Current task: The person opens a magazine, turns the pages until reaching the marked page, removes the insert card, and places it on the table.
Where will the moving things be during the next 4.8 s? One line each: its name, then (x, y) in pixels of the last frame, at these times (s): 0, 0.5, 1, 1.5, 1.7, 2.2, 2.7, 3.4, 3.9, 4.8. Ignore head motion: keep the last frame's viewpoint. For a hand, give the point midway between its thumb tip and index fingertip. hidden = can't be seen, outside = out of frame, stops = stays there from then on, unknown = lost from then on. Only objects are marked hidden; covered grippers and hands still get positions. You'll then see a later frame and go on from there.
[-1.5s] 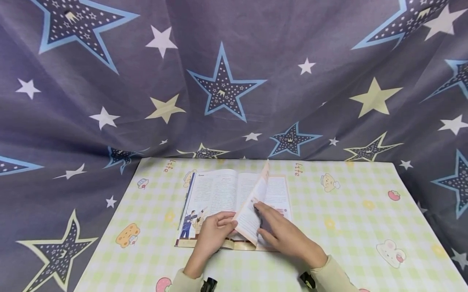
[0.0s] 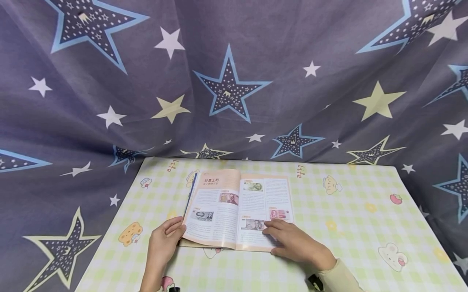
left hand: (179, 219) (178, 218) (182, 217) (190, 216) (196, 215) (221, 212) (236, 217) (188, 221) (179, 222) (177, 220)
right hand: (260, 240) (260, 235) (273, 221) (267, 217) (265, 216) (256, 220) (253, 221) (254, 236) (257, 237) (265, 237)

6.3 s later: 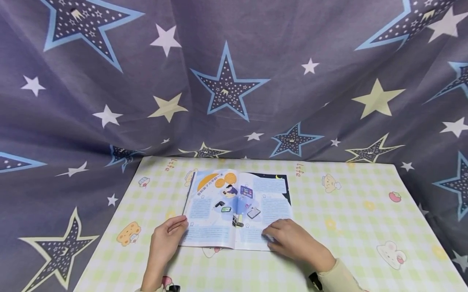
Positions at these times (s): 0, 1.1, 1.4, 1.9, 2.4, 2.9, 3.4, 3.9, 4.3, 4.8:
left hand: (182, 218) (185, 218) (184, 217) (185, 216) (206, 212) (227, 215) (212, 217) (176, 220) (171, 221) (172, 219)
right hand: (259, 238) (253, 237) (255, 239) (270, 216) (260, 209) (247, 216) (247, 220) (247, 237) (251, 239) (264, 235)

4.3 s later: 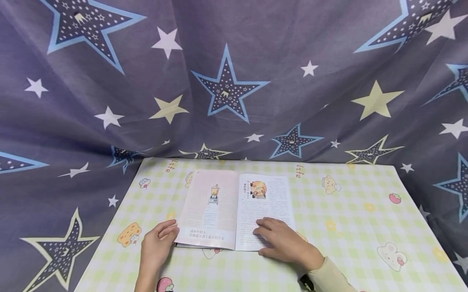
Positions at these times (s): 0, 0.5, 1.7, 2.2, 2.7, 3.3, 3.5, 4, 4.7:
left hand: (171, 222) (173, 220) (221, 214) (231, 219) (192, 220) (176, 217) (176, 217) (175, 217) (201, 213)
right hand: (251, 240) (264, 236) (253, 214) (249, 216) (248, 233) (251, 240) (256, 240) (273, 222) (262, 212)

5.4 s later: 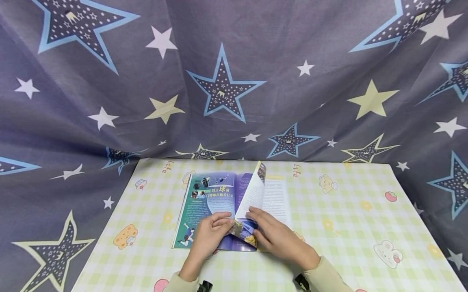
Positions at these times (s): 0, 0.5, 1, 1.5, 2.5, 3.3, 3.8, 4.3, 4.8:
left hand: (227, 216) (213, 220) (177, 224) (176, 219) (190, 215) (224, 216) (222, 220) (180, 224) (174, 225)
right hand: (245, 221) (246, 222) (244, 235) (249, 236) (271, 214) (246, 219) (245, 219) (241, 233) (242, 238)

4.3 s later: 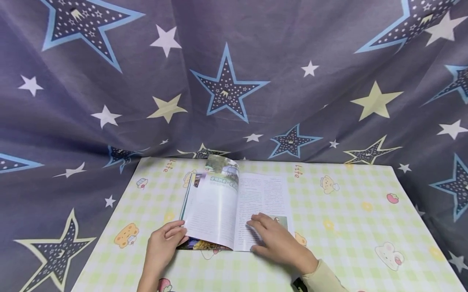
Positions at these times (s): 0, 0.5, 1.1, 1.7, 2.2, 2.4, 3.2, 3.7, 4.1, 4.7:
left hand: (181, 224) (175, 224) (176, 219) (177, 219) (181, 217) (184, 217) (207, 213) (224, 219) (201, 220) (172, 220)
right hand: (243, 233) (243, 238) (242, 239) (239, 239) (261, 226) (267, 213) (251, 211) (244, 216) (244, 219) (236, 237)

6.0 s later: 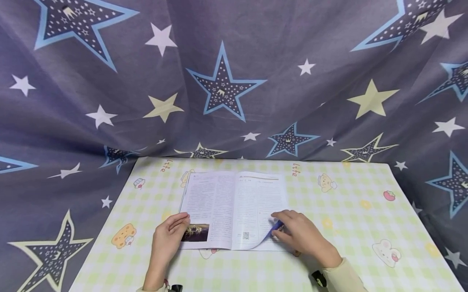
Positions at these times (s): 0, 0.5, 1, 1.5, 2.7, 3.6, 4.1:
left hand: (183, 214) (192, 214) (220, 213) (235, 218) (173, 220) (189, 217) (208, 215)
right hand: (265, 223) (269, 212) (257, 214) (248, 219) (238, 238) (271, 215) (266, 208)

